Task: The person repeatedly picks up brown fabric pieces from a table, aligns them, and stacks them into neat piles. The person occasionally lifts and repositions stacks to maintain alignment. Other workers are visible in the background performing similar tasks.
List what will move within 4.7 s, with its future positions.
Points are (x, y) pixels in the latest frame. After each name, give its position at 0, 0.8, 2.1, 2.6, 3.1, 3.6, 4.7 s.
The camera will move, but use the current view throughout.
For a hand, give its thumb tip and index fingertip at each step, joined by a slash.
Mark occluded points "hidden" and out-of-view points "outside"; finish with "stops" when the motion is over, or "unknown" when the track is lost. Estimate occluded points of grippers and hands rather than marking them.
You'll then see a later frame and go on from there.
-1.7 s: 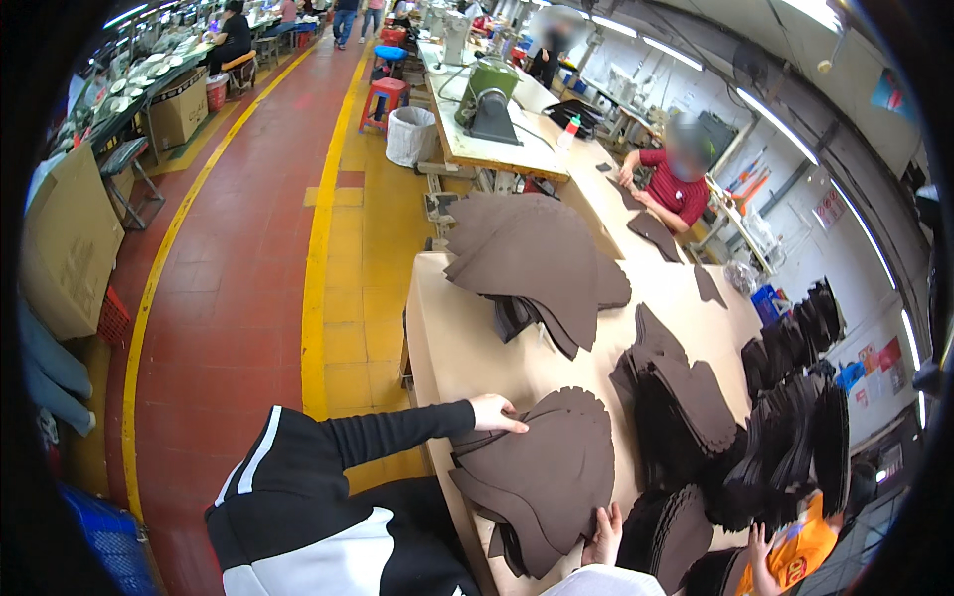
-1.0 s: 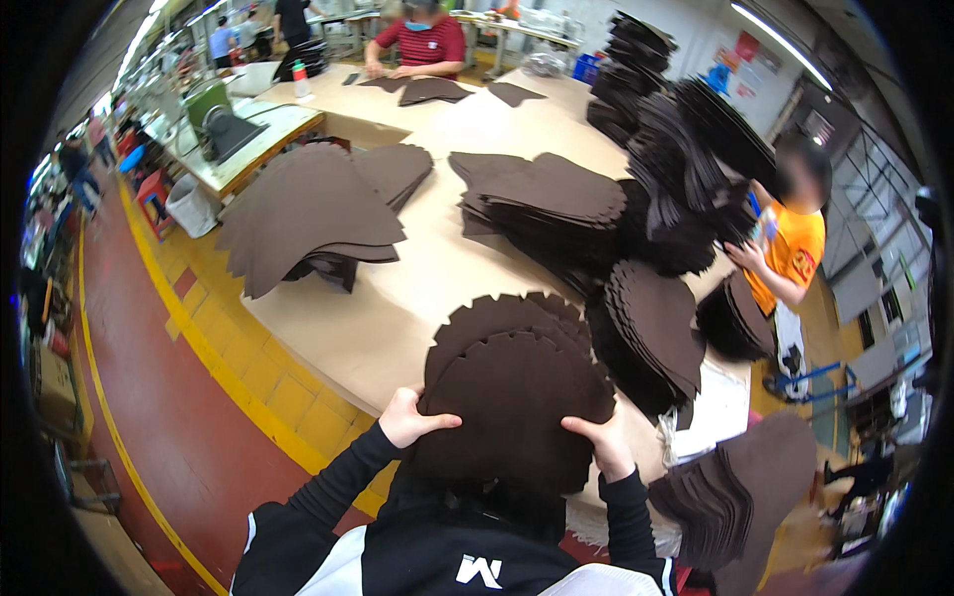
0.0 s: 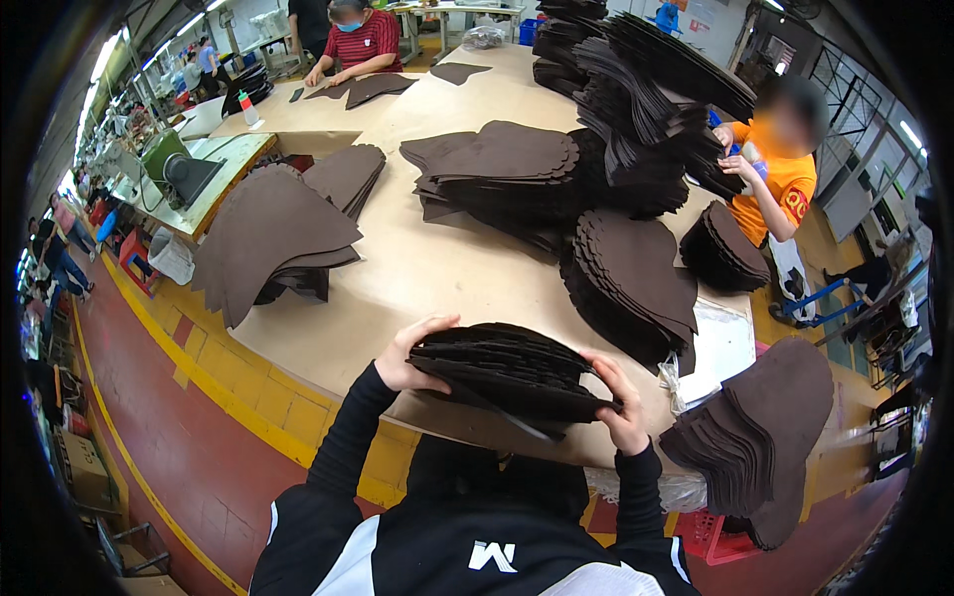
stack of brown fabric pieces: (510, 375) (517, 360) (479, 351) (493, 399) (574, 387) (818, 421) (798, 410)
left hand: (447, 393)/(456, 316) (453, 383)/(451, 339) (415, 372)/(414, 337) (437, 370)/(442, 343) (459, 334)/(464, 305) (458, 290)/(478, 292) (581, 331)/(581, 322)
right hand: (584, 419)/(596, 355) (621, 360)/(594, 305) (528, 402)/(568, 340) (522, 434)/(593, 361) (630, 423)/(643, 385) (795, 452)/(793, 430) (782, 428)/(758, 415)

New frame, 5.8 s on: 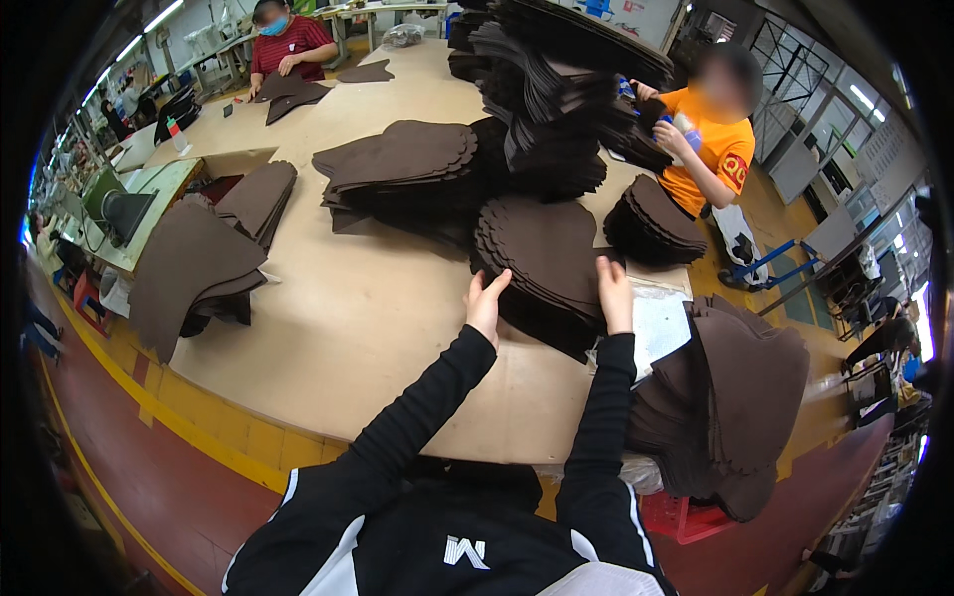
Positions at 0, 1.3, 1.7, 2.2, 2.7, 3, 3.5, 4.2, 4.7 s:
thick stack of brown fabric pieces: (543, 268) (493, 336) (470, 353) (460, 360) (455, 378) (449, 379) (436, 377) stops
brown fabric piece: hidden hidden hidden hidden hidden hidden (455, 380) (452, 392) (331, 331)
left hand: (509, 270)/(482, 269) (429, 400)/(413, 306) (429, 392)/(404, 300) (427, 415)/(408, 314) (420, 369)/(410, 363) (402, 396)/(388, 371) (405, 429)/(392, 368) (366, 375)/(357, 376) (293, 368)/(285, 352)
right hand: (599, 253)/(611, 256) (529, 412)/(553, 367) (501, 410)/(546, 343) (514, 432)/(528, 383) (522, 388)/(532, 368) (513, 394)/(540, 357) (457, 408)/(434, 379) (544, 346)/(554, 315) (450, 399)/(428, 372)

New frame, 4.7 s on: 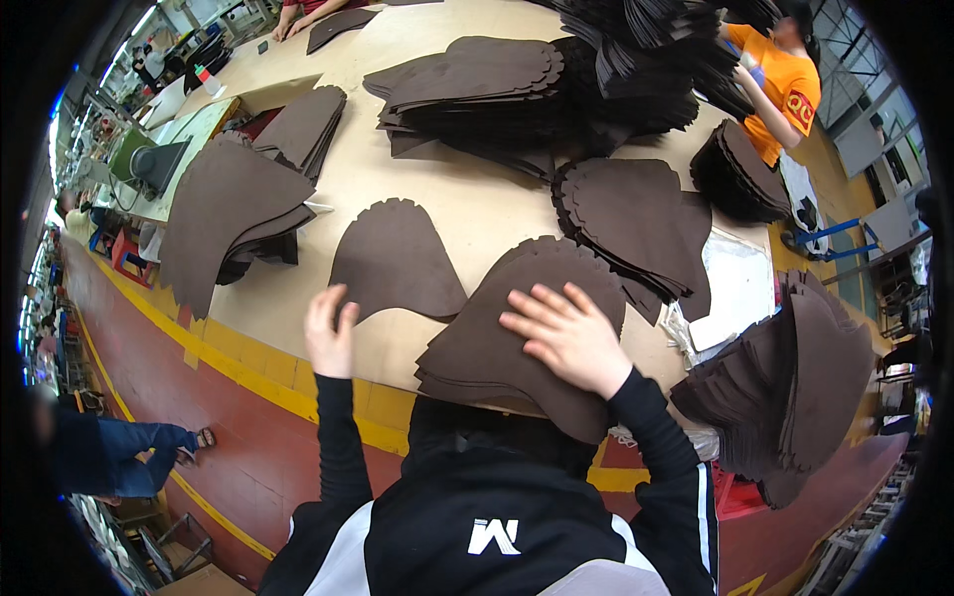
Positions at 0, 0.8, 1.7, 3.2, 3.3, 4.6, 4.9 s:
brown fabric piece: (525, 331) (377, 256) hidden hidden hidden hidden hidden
brown fabric piece: hidden (529, 326) (385, 258) hidden hidden hidden hidden
brown fabric piece: hidden hidden hidden (487, 291) (454, 267) (378, 246) (378, 246)
brown fabric piece: hidden hidden hidden hidden hidden (538, 324) (483, 280)
left hand: (351, 306)/(341, 288) (312, 292)/(295, 273) (310, 289)/(297, 271) (396, 292)/(387, 278) (371, 285)/(363, 270) (477, 341)/(459, 307) (382, 301)/(370, 284)
right hand: (529, 347)/(507, 314) (521, 385)/(498, 355) (521, 374)/(499, 344) (549, 400)/(532, 365) (541, 403)/(521, 370) (595, 276)/(591, 238) (543, 392)/(520, 363)

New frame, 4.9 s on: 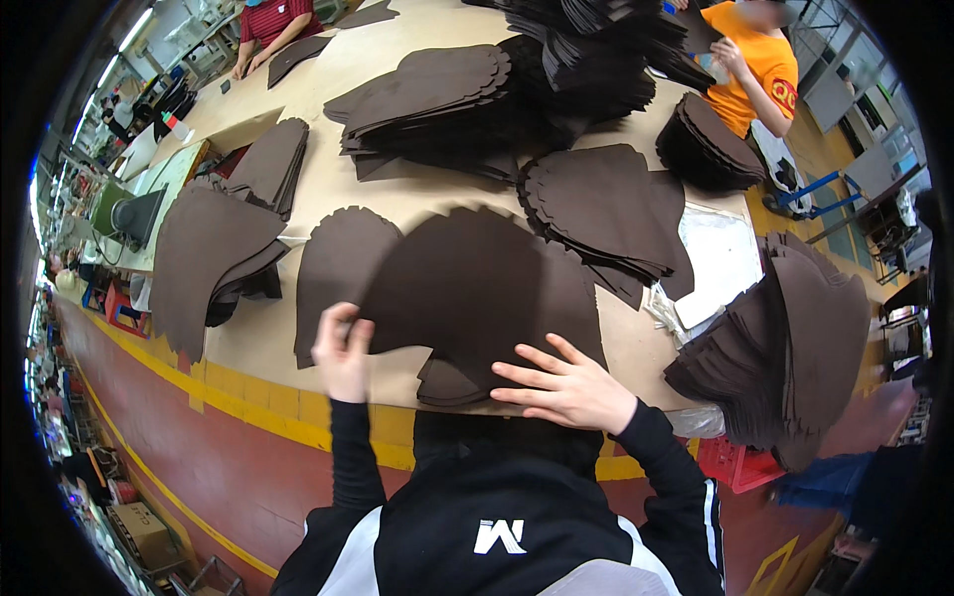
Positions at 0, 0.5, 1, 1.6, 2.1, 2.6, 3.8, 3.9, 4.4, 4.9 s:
brown fabric piece: (459, 289) (355, 277) hidden hidden hidden hidden hidden hidden hidden hidden
brown fabric piece: hidden (522, 321) (368, 274) (354, 274) (354, 274) hidden hidden hidden hidden hidden
brown fabric piece: hidden hidden (516, 321) (523, 319) (506, 328) (356, 277) stops
left hand: (365, 322)/(351, 308) (464, 342)/(441, 299) (317, 303)/(318, 272) (470, 338)/(453, 300) (453, 318)/(450, 285) (344, 301)/(320, 267) (450, 335)/(442, 317) stops
right hand: (533, 390)/(505, 366) (546, 263)/(530, 233) (512, 386)/(485, 362) (553, 340)/(532, 300) (528, 276)/(509, 246) (530, 389)/(501, 365) (501, 331)/(505, 261) (498, 379)/(488, 307) (520, 398)/(492, 335) (505, 316)/(501, 254)

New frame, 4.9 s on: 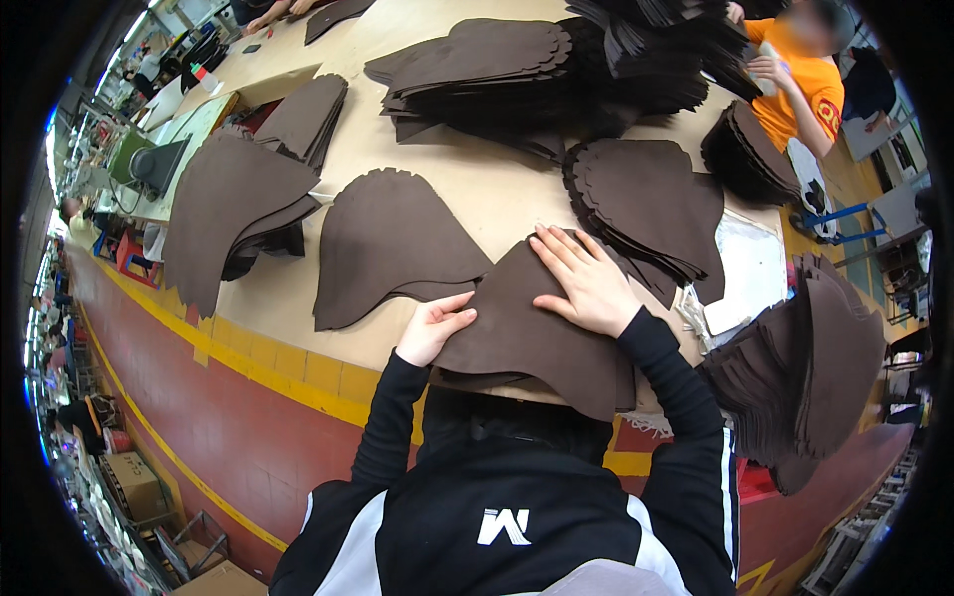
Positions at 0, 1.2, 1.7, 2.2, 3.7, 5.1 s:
brown fabric piece: (537, 319) (538, 327) (543, 319) (523, 304) (530, 316) (529, 320)
left hand: (471, 313)/(477, 295) (421, 353)/(447, 338) (481, 409)/(480, 358) (485, 321)/(496, 307) (495, 358)/(510, 354) (482, 364)/(502, 352)
right hand: (540, 299)/(543, 235) (576, 333)/(563, 284) (553, 401)/(528, 359) (634, 374)/(595, 318) (580, 246)/(566, 213) (549, 421)/(525, 386)

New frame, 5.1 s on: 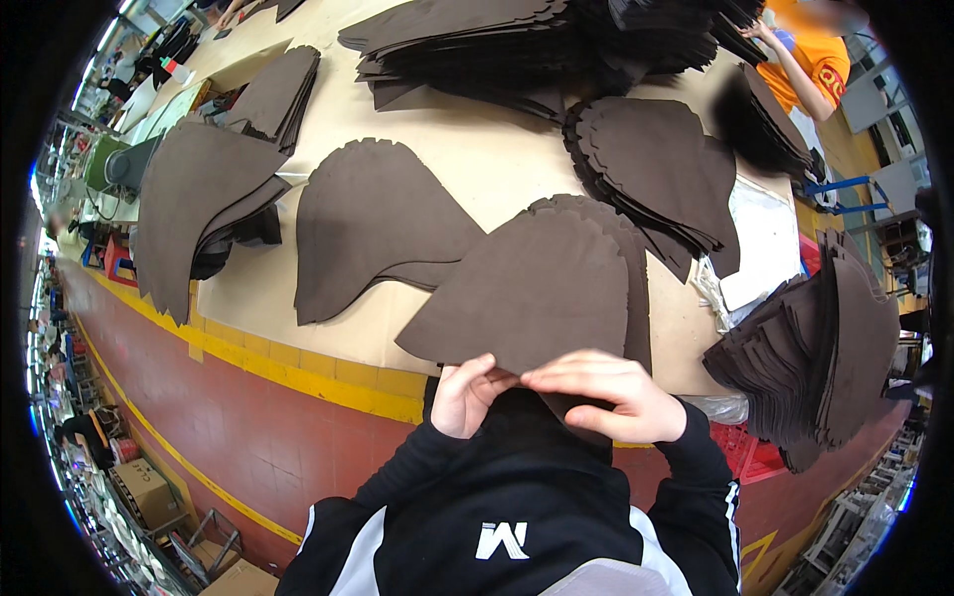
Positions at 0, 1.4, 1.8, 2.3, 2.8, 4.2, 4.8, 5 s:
brown fabric piece: (534, 301) (500, 329) (510, 329) (498, 323) (375, 207) hidden hidden hidden
brown fabric piece: hidden hidden hidden hidden hidden (553, 286) (370, 207) (370, 207)
left hand: (483, 352)/(504, 337) (519, 423)/(518, 360) (515, 434)/(515, 370) (508, 422)/(504, 364) (428, 316)/(409, 279) (480, 331)/(455, 304) (311, 277)/(282, 259) (462, 329)/(426, 279)
right hand: (562, 419)/(535, 381) (634, 369)/(580, 297) (681, 309)/(647, 232) (631, 325)/(637, 245) (564, 373)/(547, 324) (600, 226)/(579, 194) (558, 315)/(532, 285) (593, 226)/(575, 191)

